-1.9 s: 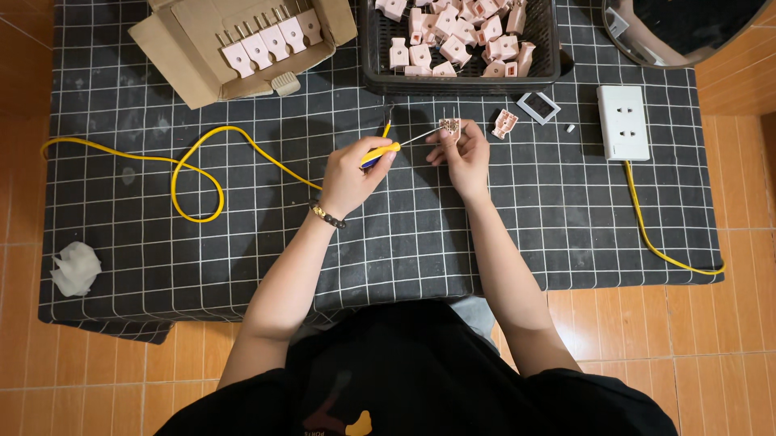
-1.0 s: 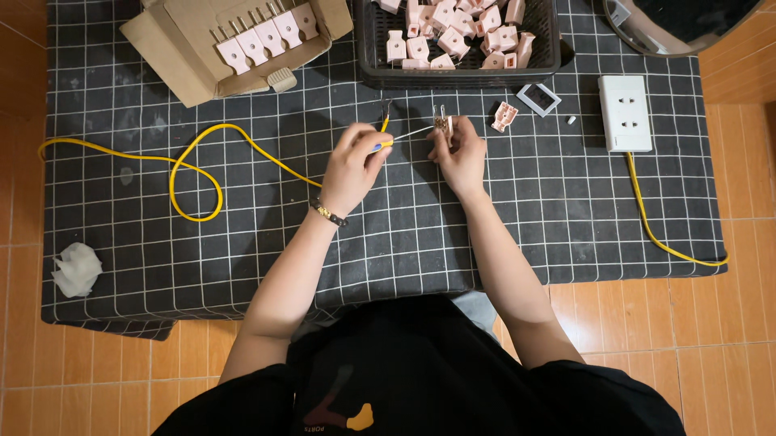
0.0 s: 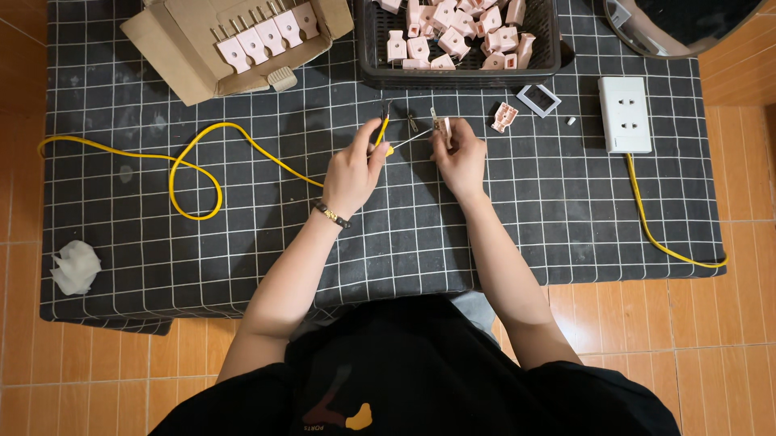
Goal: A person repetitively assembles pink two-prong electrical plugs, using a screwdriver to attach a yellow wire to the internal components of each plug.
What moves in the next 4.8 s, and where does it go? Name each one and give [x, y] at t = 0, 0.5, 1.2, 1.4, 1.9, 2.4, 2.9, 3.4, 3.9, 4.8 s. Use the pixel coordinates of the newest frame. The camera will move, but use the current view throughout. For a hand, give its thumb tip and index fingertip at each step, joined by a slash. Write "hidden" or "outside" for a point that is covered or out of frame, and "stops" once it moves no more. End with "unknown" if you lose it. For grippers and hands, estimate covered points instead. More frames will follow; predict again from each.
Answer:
yellow-handled screwdriver: [392, 148] [391, 142] [341, 118] [338, 119] [349, 126] [353, 125] [347, 132] stops
pink plug body with prongs: [443, 127] [443, 127] [450, 121] [437, 125] [433, 131] [435, 132] [436, 136] [430, 135] [439, 142] [427, 141]
left hand: [384, 146]/[378, 123] [390, 145]/[393, 126] [339, 113]/[332, 97] [338, 115]/[332, 101] [350, 126]/[351, 116] [355, 126]/[359, 121] [390, 149]/[396, 146] [390, 149]/[396, 146] [414, 173]/[424, 150] [389, 146]/[402, 138]
right hand: [436, 130]/[437, 124] [437, 129]/[439, 122] [445, 120]/[437, 113] [433, 125]/[426, 115] [431, 126]/[423, 120] [431, 128]/[423, 124] [434, 134]/[423, 129] [428, 132]/[417, 126] [436, 139]/[426, 138] [423, 137]/[415, 138]

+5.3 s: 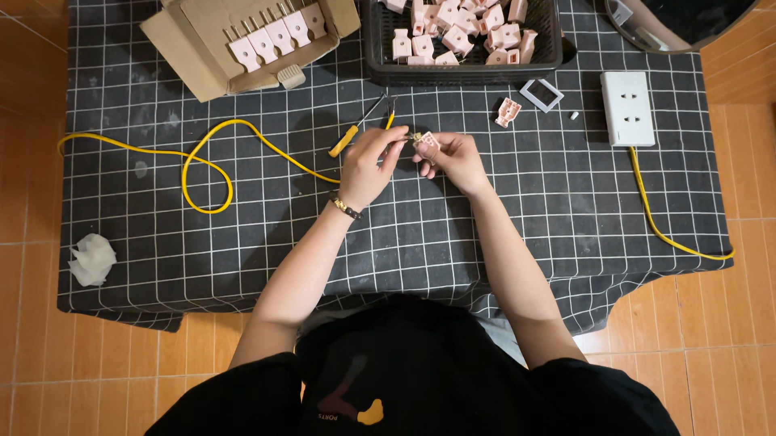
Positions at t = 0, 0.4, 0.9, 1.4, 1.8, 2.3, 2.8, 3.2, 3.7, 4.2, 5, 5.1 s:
pink plug body with prongs: [427, 143] [418, 151] [417, 153] [417, 155] [418, 155] [417, 157] [417, 156] [488, 115] [549, 112] [484, 118] [439, 135] [441, 135]
pink plug cover half: [508, 113] [508, 113] [508, 113] [508, 113] [508, 113] [508, 113] [508, 113] [508, 113] [516, 107] [418, 144] [427, 150] [428, 150]
left hand: [399, 141]/[408, 131] [402, 144]/[412, 148] [403, 150]/[409, 151] [400, 149]/[408, 149] [402, 150]/[413, 154] [399, 150]/[407, 157] [396, 140]/[407, 131] [424, 153]/[431, 146] [517, 146]/[526, 111] [427, 150]/[419, 147] [431, 156]/[431, 128] [427, 154]/[429, 130]
right hand: [416, 144]/[413, 144] [406, 157]/[403, 154] [407, 159]/[401, 156] [406, 159]/[402, 157] [406, 164]/[401, 159] [406, 162]/[402, 161] [407, 159]/[402, 155] [485, 103]/[472, 113] [561, 91]/[553, 87] [485, 104]/[474, 105] [442, 121]/[426, 120] [444, 120]/[428, 117]

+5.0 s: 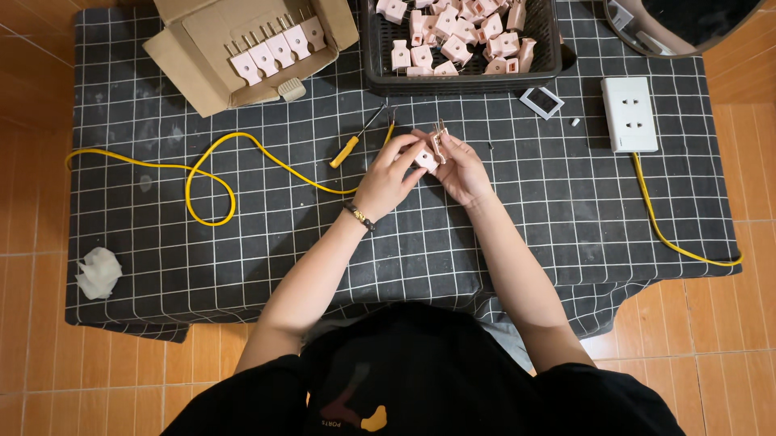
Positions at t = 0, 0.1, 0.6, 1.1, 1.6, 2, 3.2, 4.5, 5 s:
pink plug body with prongs: [438, 144] [439, 144] [443, 141] [445, 139] [433, 140] [428, 139] [438, 134] [481, 117] [482, 117]
pink plug cover half: [426, 159] [427, 159] [427, 152] [425, 144] [425, 144] [425, 140] [437, 134] [480, 119] [481, 118]
left hand: [430, 165]/[429, 137] [426, 163]/[427, 139] [433, 164]/[428, 142] [422, 160]/[428, 141] [425, 159]/[430, 140] [422, 159]/[432, 143] [502, 368]/[485, 364] [479, 145]/[475, 152] [468, 132]/[467, 125]
right hand: [441, 130]/[424, 129] [442, 130]/[426, 127] [446, 129]/[431, 124] [442, 127]/[431, 129] [448, 130]/[425, 123] [429, 145]/[421, 127] [434, 142]/[431, 124] [466, 123]/[481, 105] [477, 116]/[476, 108]

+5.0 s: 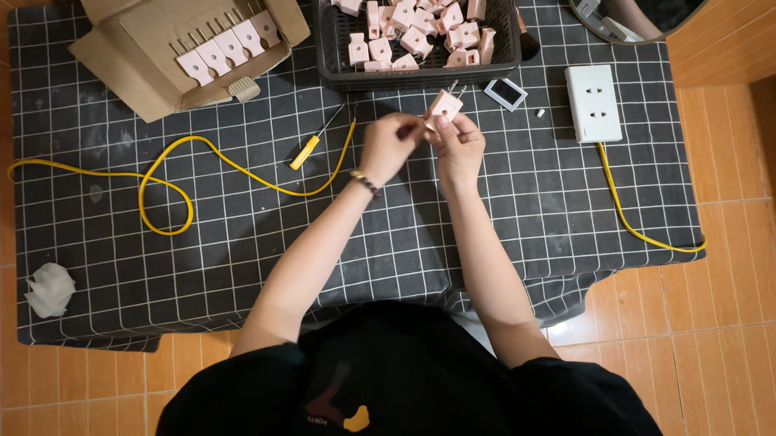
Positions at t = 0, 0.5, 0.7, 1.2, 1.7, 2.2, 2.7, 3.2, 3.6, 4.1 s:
yellow-handled screwdriver: [316, 138] [316, 138] [316, 138] [316, 138] [330, 128] [316, 130] [366, 146] stops
pink plug body with prongs: [444, 109] [394, 128] [391, 129] [389, 132] [399, 129] [411, 120] [419, 115] stops
pink plug cover half: [443, 110] [392, 130] [391, 130] [388, 133] [398, 129] [411, 121] [419, 116] [420, 116] [417, 118] [414, 118]
left hand: [430, 125]/[428, 117] [388, 137]/[387, 130] [392, 133]/[382, 116] [394, 129]/[390, 112] [341, 126]/[344, 111] [293, 139]/[304, 128] [361, 155]/[357, 142] [360, 162]/[356, 152] [350, 157]/[353, 154] [353, 154]/[355, 153]
right hand: [437, 109]/[437, 100] [379, 139]/[390, 123] [376, 139]/[388, 123] [375, 143]/[384, 126] [384, 137]/[392, 122] [399, 127]/[403, 119] [409, 123]/[415, 118] [412, 126]/[418, 123] [408, 128]/[416, 122] [404, 128]/[417, 122]

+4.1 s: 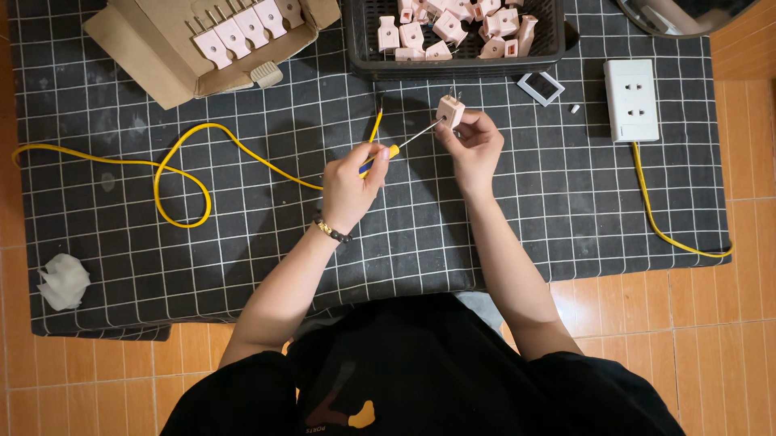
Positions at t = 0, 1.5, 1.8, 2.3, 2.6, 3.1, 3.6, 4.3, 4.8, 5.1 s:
left hand: [386, 152]/[386, 151] [383, 154]/[383, 140] [389, 155]/[383, 142] [385, 154]/[379, 153] [378, 152]/[375, 151] [379, 151]/[379, 147] [375, 145]/[377, 149] [379, 148]/[384, 131] [382, 151]/[381, 124] [373, 147]/[365, 118]

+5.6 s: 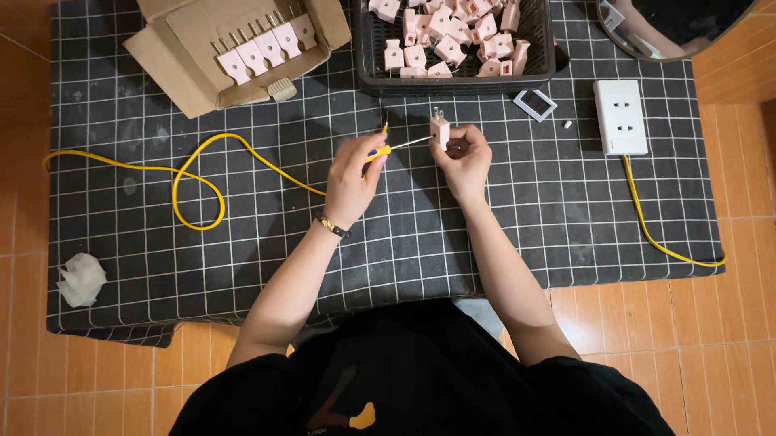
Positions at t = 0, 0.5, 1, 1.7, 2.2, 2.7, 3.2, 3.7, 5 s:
yellow-handled screwdriver: [388, 149] [390, 155] [394, 150] [401, 163] [406, 167] [404, 165] [385, 149] [400, 161] [414, 179]
pink plug body with prongs: [440, 131] [440, 131] [445, 128] [451, 130] [447, 129] [442, 134] [435, 138] [430, 148] [430, 148]
pink plug cover half: [436, 132] [437, 132] [441, 129] [447, 131] [445, 130] [440, 135] [434, 139] [430, 148] [430, 148]
small grey rectangular frame: [535, 104] [535, 104] [535, 104] [535, 104] [535, 104] [535, 104] [535, 104] [535, 104] outside
left hand: [383, 153]/[382, 129] [382, 154]/[376, 127] [389, 158]/[391, 136] [391, 159]/[403, 163] [400, 167]/[410, 162] [401, 170]/[410, 161] [385, 159]/[391, 148] [399, 167]/[404, 160] [410, 183]/[415, 177]
right hand: [430, 139]/[445, 133] [429, 139]/[445, 133] [434, 137]/[450, 132] [441, 137]/[457, 130] [441, 138]/[455, 129] [438, 143]/[449, 133] [435, 149]/[444, 138] [476, 143]/[482, 133] outside

